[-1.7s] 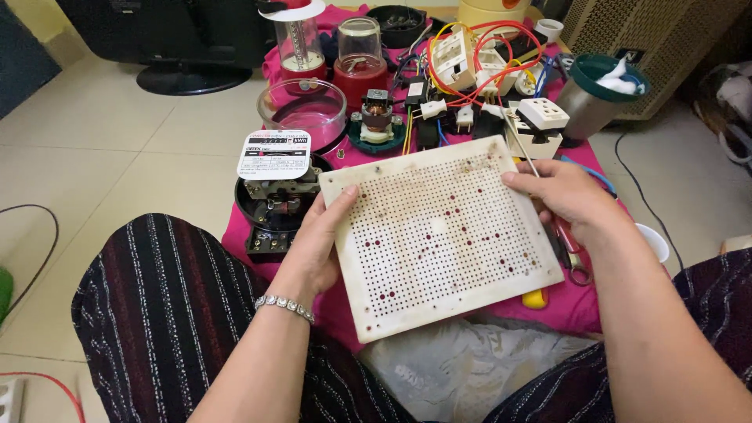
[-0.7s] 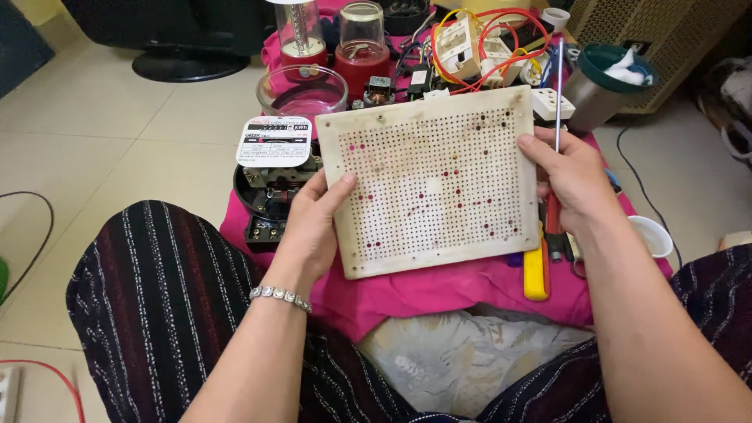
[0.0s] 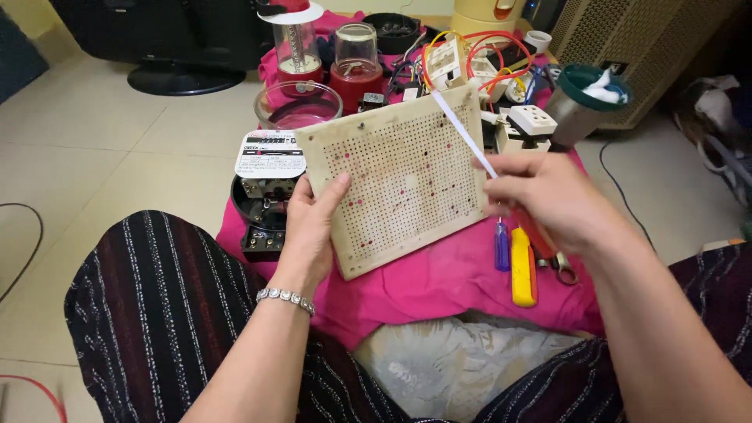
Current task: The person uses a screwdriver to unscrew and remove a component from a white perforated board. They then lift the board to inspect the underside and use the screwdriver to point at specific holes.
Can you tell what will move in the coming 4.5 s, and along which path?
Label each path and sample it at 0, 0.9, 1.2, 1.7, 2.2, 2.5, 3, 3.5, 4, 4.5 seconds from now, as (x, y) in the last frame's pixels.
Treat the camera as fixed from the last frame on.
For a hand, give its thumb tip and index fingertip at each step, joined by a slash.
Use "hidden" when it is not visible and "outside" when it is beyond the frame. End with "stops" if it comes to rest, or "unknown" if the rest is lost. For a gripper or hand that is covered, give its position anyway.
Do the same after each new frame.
long red-handled screwdriver: (496, 180) (475, 227) (474, 225) (476, 219) (475, 224) (473, 207) (471, 231) (478, 230) (482, 232) (472, 216)
small metal screw: (361, 125) (361, 125) (372, 128) (374, 131) stops
right hand: (492, 186)/(475, 174) (491, 258)/(464, 212) (486, 254)/(460, 207) (483, 243)/(462, 207) (497, 224)/(448, 213) (489, 241)/(472, 197) (490, 252)/(443, 216) (512, 233)/(456, 210) (508, 242)/(457, 217) (495, 258)/(470, 204)

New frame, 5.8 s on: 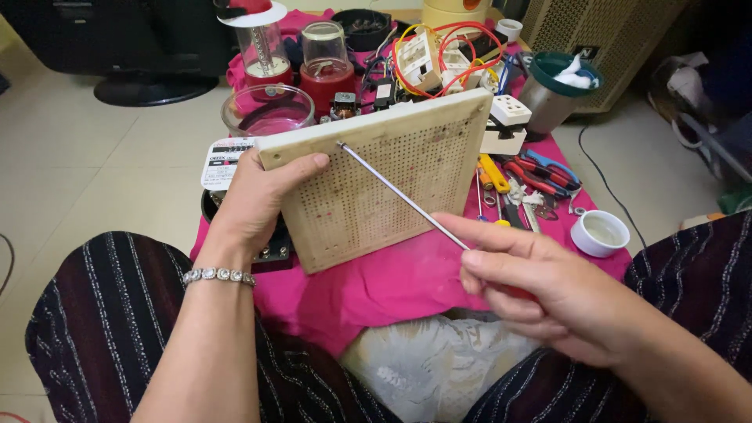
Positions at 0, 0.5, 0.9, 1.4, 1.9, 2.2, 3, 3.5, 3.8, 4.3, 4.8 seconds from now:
long red-handled screwdriver: (452, 237) (459, 243) (459, 243) (469, 243) (468, 229) (459, 242) (461, 247) (467, 245) (468, 238) (465, 254) (469, 243)
right hand: (476, 262)/(433, 221) (483, 252)/(437, 235) (471, 264)/(430, 229) (495, 243)/(475, 269) (475, 269)/(450, 221) (487, 259)/(429, 225) (477, 259)/(431, 229) (503, 246)/(442, 227) (478, 260)/(438, 220) (490, 251)/(426, 235) (481, 268)/(450, 248)

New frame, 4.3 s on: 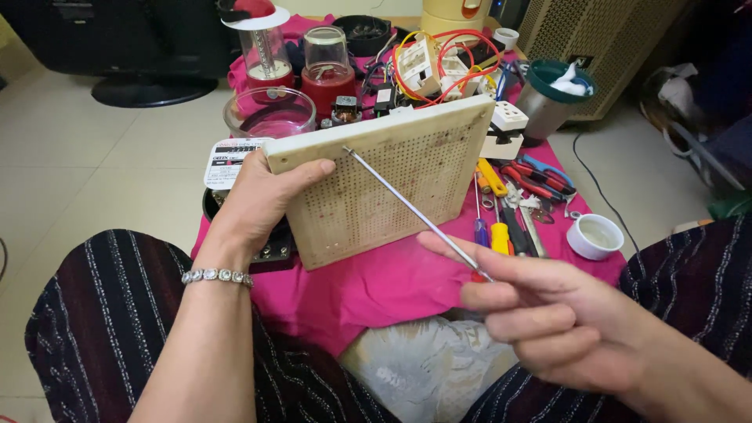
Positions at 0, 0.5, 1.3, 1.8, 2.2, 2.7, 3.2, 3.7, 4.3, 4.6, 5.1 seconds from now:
long red-handled screwdriver: (465, 256) (468, 246) (468, 256) (472, 235) (472, 246) (469, 252) (475, 243) (475, 246) (479, 252) (484, 227) (478, 239)
right hand: (490, 253)/(426, 237) (481, 270)/(450, 251) (503, 257)/(508, 292) (488, 276)/(457, 233) (482, 274)/(447, 232) (501, 250)/(496, 286) (509, 247)/(506, 283) (502, 263)/(462, 243) (508, 267)/(471, 258) (523, 271)/(490, 228) (500, 281)/(487, 243)

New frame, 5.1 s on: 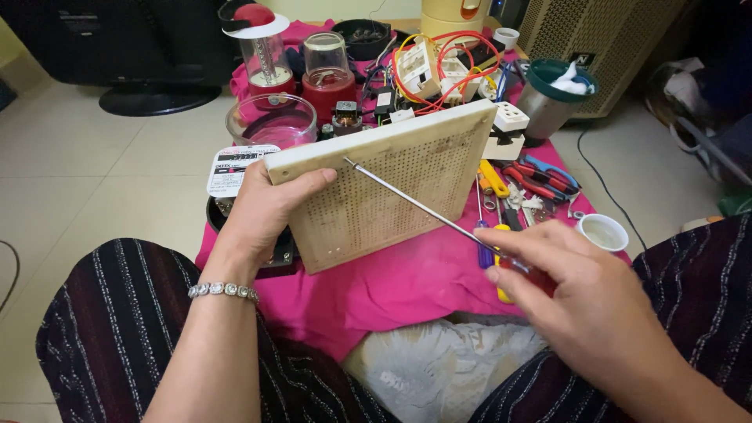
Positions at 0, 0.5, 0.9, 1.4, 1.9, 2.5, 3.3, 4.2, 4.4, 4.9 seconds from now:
white perforated board: (382, 187) (383, 187) (373, 189) (377, 188) (379, 190) (378, 190) (379, 187) (363, 196) (361, 212) (390, 254)
long red-handled screwdriver: (476, 240) (472, 247) (435, 201) (377, 149) (367, 143) (368, 141) (383, 135) (505, 180) (499, 165) (490, 177)
left hand: (327, 179)/(327, 167) (328, 179)/(328, 165) (323, 180)/(307, 148) (325, 181)/(313, 167) (325, 183)/(313, 169) (340, 180)/(316, 171) (338, 176)/(318, 171) (289, 175)/(278, 179) (288, 179)/(284, 186) (320, 201)/(325, 214)
right hand: (498, 281)/(485, 243) (474, 284)/(473, 262) (415, 228)/(394, 222) (354, 162)/(348, 181) (353, 162)/(355, 191) (346, 160)/(349, 183) (361, 164)/(365, 168) (484, 197)/(485, 194) (480, 171)/(482, 166) (468, 182)/(476, 183)

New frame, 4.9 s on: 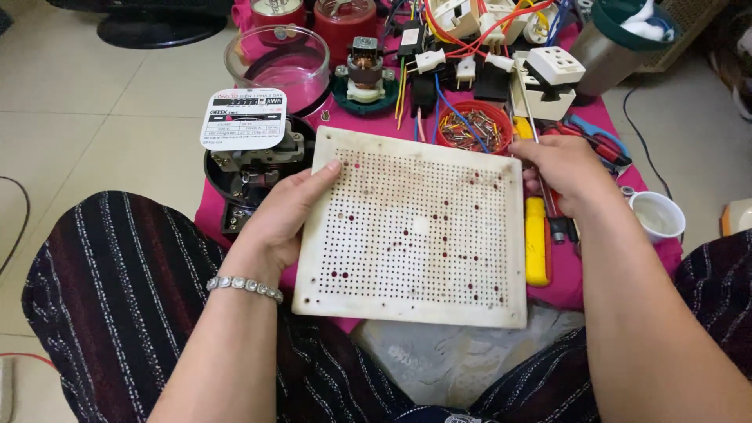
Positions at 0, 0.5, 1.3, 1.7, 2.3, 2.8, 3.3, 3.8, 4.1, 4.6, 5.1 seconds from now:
white perforated board: (414, 227) (403, 215) (399, 221) (406, 223) (407, 228) (416, 235) (423, 231) (432, 227) (429, 235) (430, 228) (431, 219)
long red-handled screwdriver: (536, 143) (511, 159) (537, 154) (565, 152) (546, 170) (556, 169) (555, 160) (537, 178) (522, 184) (523, 180) (528, 174)
purple-handled screwdriver: (514, 212) (514, 212) (524, 199) (548, 185) hidden hidden hidden hidden hidden (596, 203) (596, 203)
yellow-handled screwdriver: (535, 210) (535, 210) (535, 210) (535, 210) (528, 218) (547, 222) (555, 258) stops
left hand: (338, 165)/(343, 179) (315, 157)/(321, 170) (313, 163)/(316, 171) (321, 165)/(337, 181) (330, 165)/(334, 174) (338, 167)/(344, 178) (342, 169)/(347, 177) (346, 171)/(344, 183) (356, 191)/(331, 192) (359, 193)/(344, 169) (357, 185)/(363, 165)
right hand: (509, 149)/(516, 150) (494, 161)/(500, 168) (522, 168)/(524, 169) (542, 165)/(556, 166) (530, 215)/(553, 191) (551, 214)/(558, 189) (542, 177)/(540, 171) (497, 195)/(525, 188) (491, 202)/(520, 179) (497, 199)/(521, 176) (502, 186)/(523, 175)

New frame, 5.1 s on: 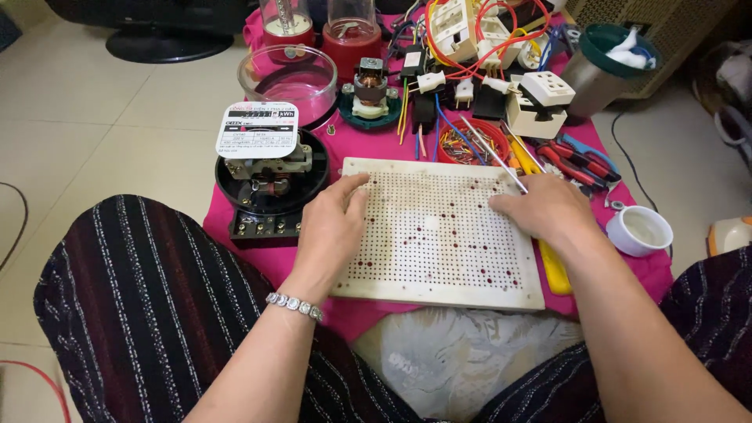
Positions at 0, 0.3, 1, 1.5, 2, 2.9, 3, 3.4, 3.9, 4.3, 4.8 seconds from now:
long red-handled screwdriver: (522, 188) (518, 192) (509, 193) stops
left hand: (362, 195)/(367, 177) (361, 198)/(362, 182) (372, 205)/(364, 185) (374, 206)/(368, 189) (372, 209)/(370, 193) stops

